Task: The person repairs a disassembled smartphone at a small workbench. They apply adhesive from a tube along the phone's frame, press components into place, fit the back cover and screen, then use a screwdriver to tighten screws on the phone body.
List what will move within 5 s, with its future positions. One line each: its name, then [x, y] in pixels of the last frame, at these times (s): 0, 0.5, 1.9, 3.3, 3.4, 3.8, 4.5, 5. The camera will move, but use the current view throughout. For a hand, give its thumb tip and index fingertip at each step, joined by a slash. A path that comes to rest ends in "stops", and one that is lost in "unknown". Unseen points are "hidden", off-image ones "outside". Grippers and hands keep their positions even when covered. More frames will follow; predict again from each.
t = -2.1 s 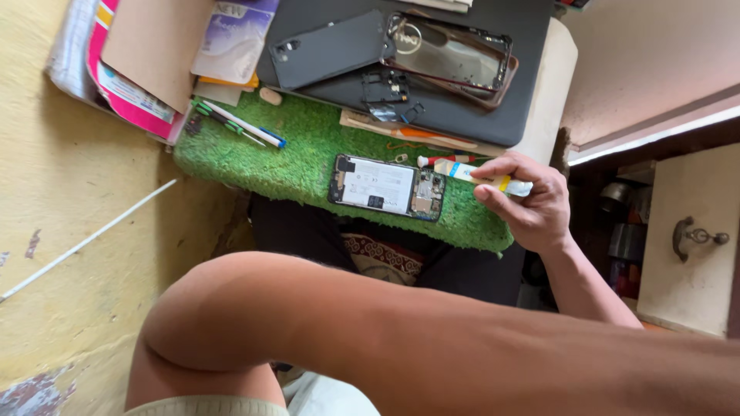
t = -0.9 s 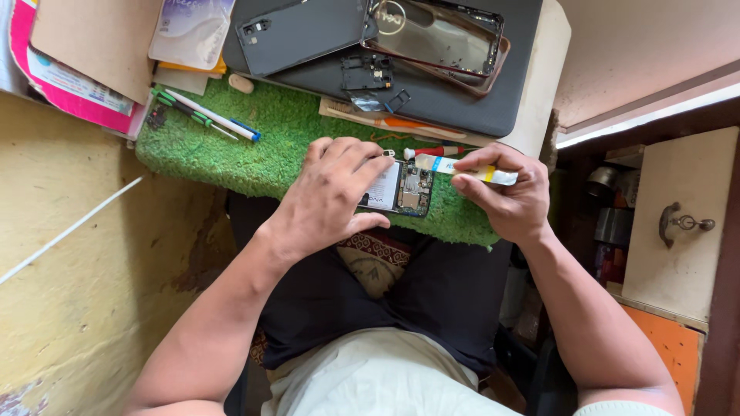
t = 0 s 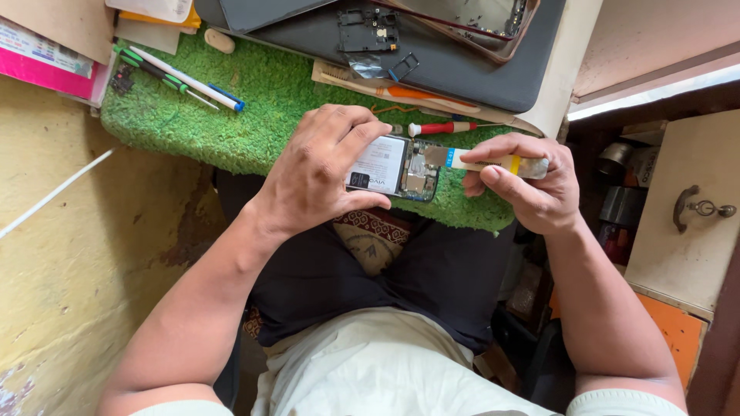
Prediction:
flat metal pry tool with white, yellow and blue label: [486, 161] [472, 176] [454, 156] [451, 157] [451, 156] [452, 156] [453, 170] [453, 165]
left hand: [386, 206]/[383, 128] [388, 199]/[394, 183] [383, 201]/[398, 189] stops
right hand: [485, 170]/[472, 160] [481, 176]/[462, 171] [438, 159]/[442, 151] [434, 159]/[436, 154] [434, 158]/[437, 153] [436, 159]/[438, 153] [431, 170]/[439, 161] [432, 168]/[442, 157]

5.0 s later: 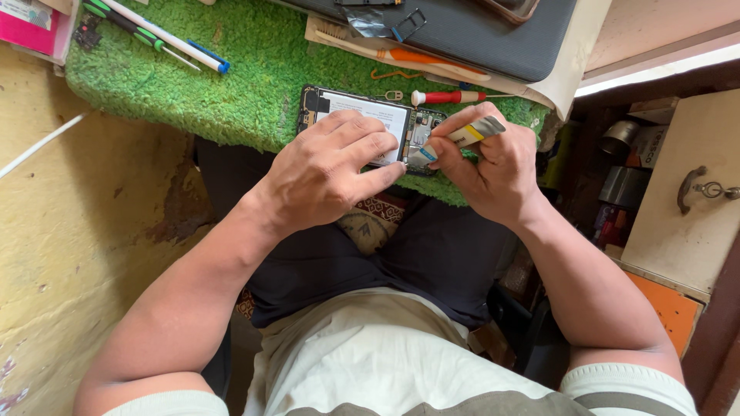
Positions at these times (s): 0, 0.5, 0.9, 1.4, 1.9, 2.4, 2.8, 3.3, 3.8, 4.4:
right hand: [433, 142]/[443, 131] [432, 141]/[442, 131] [432, 140]/[442, 132] [431, 143]/[442, 133] [431, 142]/[442, 133] [431, 147]/[441, 135] [428, 153]/[436, 141] [425, 160]/[433, 141] [424, 158]/[433, 141] [425, 153]/[435, 138]

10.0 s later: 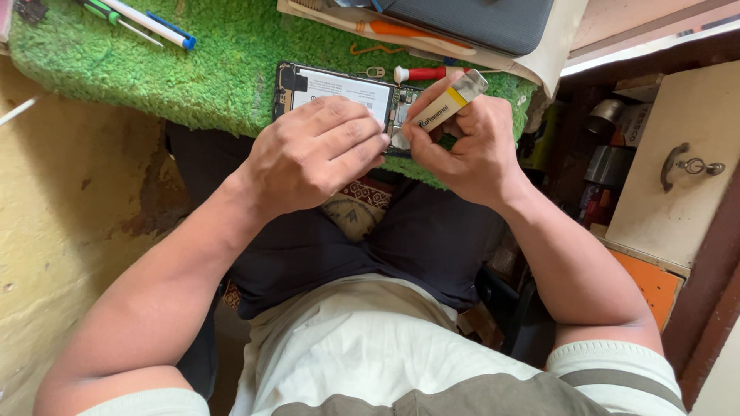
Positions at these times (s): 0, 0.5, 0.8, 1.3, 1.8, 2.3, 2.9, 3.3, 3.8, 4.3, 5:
opened smartphone with exposed battery: [350, 111] [348, 110] [347, 103] [352, 113] [379, 151] [375, 156] [376, 159] [387, 152] stops
flat metal pry tool with white, yellow and blue label: [439, 110] [475, 90] [511, 87] [469, 167] [535, 236] [538, 251] [535, 251] [507, 247] [499, 247] stops
left hand: [372, 159]/[380, 133] [377, 153]/[375, 123] [383, 139]/[383, 114] [373, 144]/[385, 111] [382, 196]/[417, 161] [382, 205]/[415, 175] [380, 208]/[414, 174] [400, 195]/[410, 177] [404, 203]/[401, 186] stops
right hand: [413, 129]/[417, 113] [444, 111]/[452, 91] [481, 106]/[478, 106] [416, 155]/[415, 120] [460, 193]/[449, 169] [460, 210]/[446, 187] [458, 207]/[445, 188] [446, 184]/[440, 183] [440, 184]/[437, 185] stops

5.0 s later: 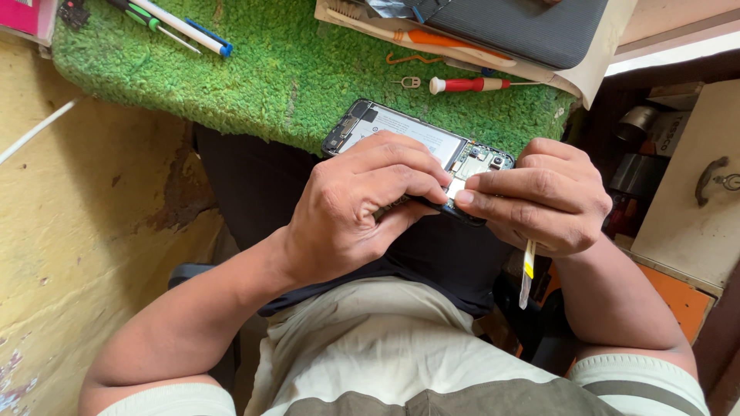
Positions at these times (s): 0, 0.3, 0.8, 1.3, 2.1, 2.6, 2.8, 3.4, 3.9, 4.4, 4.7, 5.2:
opened smartphone with exposed battery: [419, 161] [412, 160] [416, 202] [407, 177] [429, 179] [442, 187] [440, 190] [432, 201] [426, 201] [428, 186] stops
flat metal pry tool with white, yellow and blue label: [530, 257] [528, 258] [562, 273] [516, 161] [510, 218] [529, 219] [538, 218] [546, 231] [542, 236] [544, 199] [540, 184] [535, 173]
left hand: [430, 212]/[435, 197] [432, 207]/[431, 195] [389, 174]/[417, 134] [373, 136]/[450, 108] [449, 179]/[458, 135] [463, 190]/[469, 151] [466, 189]/[462, 158] [475, 196]/[449, 171] [469, 198]/[444, 177] [456, 192]/[442, 165] [452, 185]/[436, 164] [452, 183]/[436, 164]
right hand: [466, 189]/[464, 192] [469, 189]/[462, 191] [462, 262]/[467, 200] [447, 152]/[461, 135] [460, 162]/[482, 157] [465, 171]/[500, 163] [468, 177]/[506, 162] [466, 197]/[497, 183] [463, 202]/[494, 188] [470, 188]/[497, 156] [468, 180]/[481, 161] [467, 175]/[480, 167]

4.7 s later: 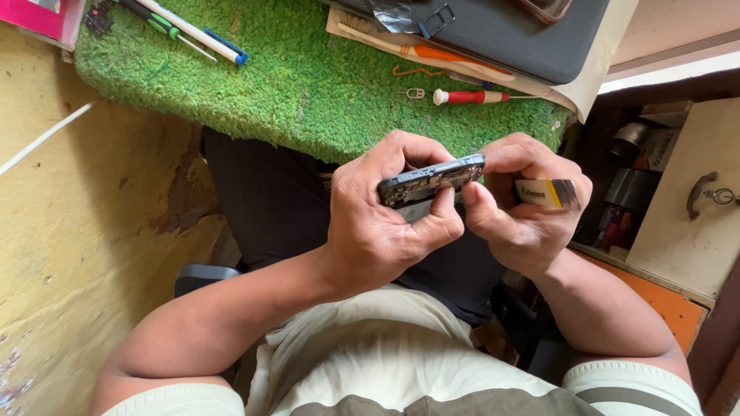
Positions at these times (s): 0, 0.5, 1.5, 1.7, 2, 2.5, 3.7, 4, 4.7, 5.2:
opened smartphone with exposed battery: [429, 188] [431, 189] [420, 184] [420, 182] [425, 183] [429, 181] [411, 227] [386, 218] [392, 206] [381, 197]
flat metal pry tool with white, yellow and blue label: [538, 193] [533, 183] [520, 142] [520, 141] [518, 143] [518, 146] [585, 116] [483, 121] [453, 128] [455, 127]
left hand: [454, 192]/[439, 172] [453, 190]/[438, 172] [438, 180]/[432, 140] [438, 177]/[431, 138] [439, 181]/[430, 144] [439, 184]/[430, 145] [426, 221]/[436, 202] [409, 217]/[420, 194] [411, 199]/[424, 171] [401, 189]/[410, 166]
right hand: [469, 189]/[481, 170] [468, 184]/[480, 177] [461, 152]/[470, 150] [462, 151]/[468, 147] [463, 154]/[469, 148] [465, 158]/[470, 153] [518, 99]/[527, 116] [478, 137]/[475, 95] [494, 120]/[509, 122] [520, 89]/[530, 90]

